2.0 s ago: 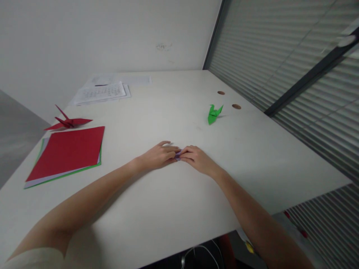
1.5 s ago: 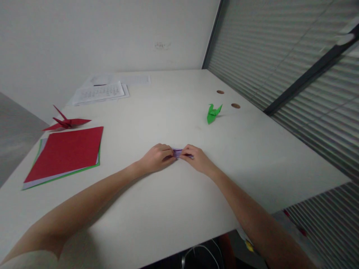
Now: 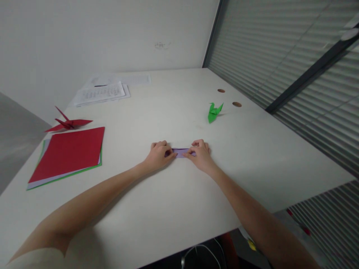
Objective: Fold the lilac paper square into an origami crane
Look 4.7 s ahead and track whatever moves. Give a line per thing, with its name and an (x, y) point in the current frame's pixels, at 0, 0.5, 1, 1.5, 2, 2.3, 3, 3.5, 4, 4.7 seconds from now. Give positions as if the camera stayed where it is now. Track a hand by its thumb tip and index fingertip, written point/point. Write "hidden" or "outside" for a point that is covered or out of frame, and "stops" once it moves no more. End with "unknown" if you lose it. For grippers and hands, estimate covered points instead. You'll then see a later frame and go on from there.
left hand: (176, 153)/(171, 156) (176, 154)/(171, 155) (176, 153)/(170, 155) (175, 152)/(170, 154) (170, 156)/(169, 153) (170, 155)/(167, 153) (178, 167)/(179, 163) (179, 167)/(179, 163) (180, 169)/(180, 164) (185, 175)/(182, 160)
right hand: (183, 154)/(187, 156) (184, 152)/(187, 156) (182, 153)/(188, 157) (182, 152)/(187, 156) (180, 153)/(187, 156) (181, 153)/(186, 156) (180, 151)/(186, 155) (182, 151)/(191, 153) (187, 148)/(185, 143) (187, 156)/(177, 154)

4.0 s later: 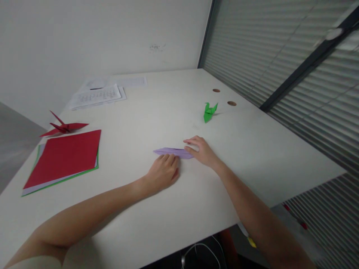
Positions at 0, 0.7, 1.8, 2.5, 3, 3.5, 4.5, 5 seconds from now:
left hand: (177, 169)/(177, 164) (183, 175)/(179, 160) (180, 163)/(182, 161) (177, 150)/(173, 151) (177, 152)/(171, 151) (176, 150)/(172, 148) (178, 153)/(178, 152) (179, 154)/(178, 152)
right hand: (184, 148)/(182, 143) (184, 156)/(174, 154) (181, 153)/(182, 146) (178, 153)/(184, 148) (178, 149)/(183, 149) (178, 150)/(183, 149) (177, 151)/(185, 150) (178, 151)/(181, 151)

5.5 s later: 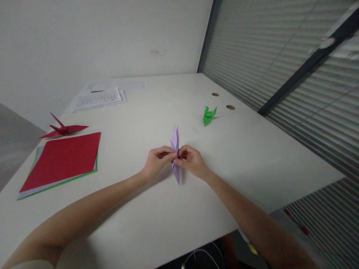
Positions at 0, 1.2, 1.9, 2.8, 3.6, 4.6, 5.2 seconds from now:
lilac folded origami paper: (176, 154) (176, 154) (175, 155) (175, 152) (171, 146) (174, 150) (172, 147)
left hand: (177, 155)/(176, 154) (176, 156)/(175, 156) (177, 154)/(175, 155) (176, 152)/(172, 151) (175, 152)/(170, 147) (176, 153)/(170, 151) (176, 152)/(173, 147)
right hand: (174, 162)/(180, 157) (175, 158)/(181, 156) (174, 161)/(179, 157) (178, 152)/(177, 153) (176, 156)/(171, 153) (177, 152)/(178, 148) (179, 155)/(176, 150)

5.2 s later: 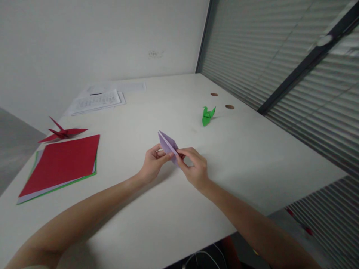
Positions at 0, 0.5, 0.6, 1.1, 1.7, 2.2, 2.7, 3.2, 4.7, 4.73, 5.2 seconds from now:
lilac folded origami paper: (171, 148) (173, 151) (173, 151) (172, 151) (174, 155) (174, 155) (170, 153) (172, 158) (174, 167) (174, 167) (174, 171)
left hand: (174, 154)/(172, 149) (175, 154)/(173, 152) (175, 154)/(173, 152) (176, 154)/(174, 151) (177, 156)/(178, 154) (177, 156)/(177, 155) (173, 151)/(173, 150) (173, 149)/(176, 152) (174, 149)/(177, 152) (174, 149)/(176, 153) (171, 144)/(175, 151)
right hand: (178, 156)/(175, 152) (178, 155)/(178, 155) (178, 155)/(178, 156) (178, 155)/(179, 161) (179, 154)/(180, 159) (179, 154)/(180, 159) (177, 153)/(179, 161) (173, 158)/(182, 168) (173, 159)/(183, 169) (173, 160)/(182, 170) (172, 161)/(167, 174)

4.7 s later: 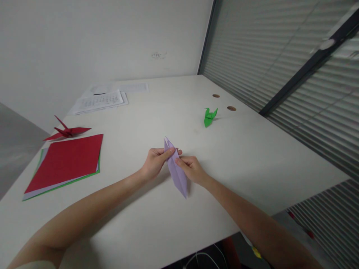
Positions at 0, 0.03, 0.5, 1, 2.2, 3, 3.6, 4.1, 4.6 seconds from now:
lilac folded origami paper: (176, 167) (176, 167) (176, 171) (175, 171) (182, 157) (178, 159) stops
left hand: (176, 149)/(179, 153) (177, 149)/(179, 153) (173, 144)/(177, 151) (170, 141)/(174, 145) (182, 158)/(178, 148) (180, 157)/(175, 160) (181, 159)/(181, 159) (179, 157)/(180, 156) (178, 156)/(174, 147)
right hand: (175, 159)/(184, 170) (175, 160)/(184, 170) (174, 161)/(169, 173) (173, 162)/(168, 173) (182, 151)/(183, 164) (179, 153)/(186, 161) (180, 155)/(189, 162) (179, 157)/(187, 164) (182, 154)/(189, 162)

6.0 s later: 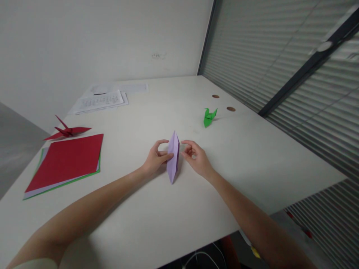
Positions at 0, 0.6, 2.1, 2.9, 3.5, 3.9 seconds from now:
left hand: (176, 154)/(169, 143) (174, 158)/(175, 151) (176, 160)/(175, 156) (178, 157)/(177, 159) (178, 161)/(177, 155) (178, 159)/(175, 148)
right hand: (182, 152)/(180, 144) (183, 158)/(175, 154) (182, 156)/(178, 157) (177, 154)/(182, 155) (180, 159)/(184, 160) (180, 154)/(184, 157)

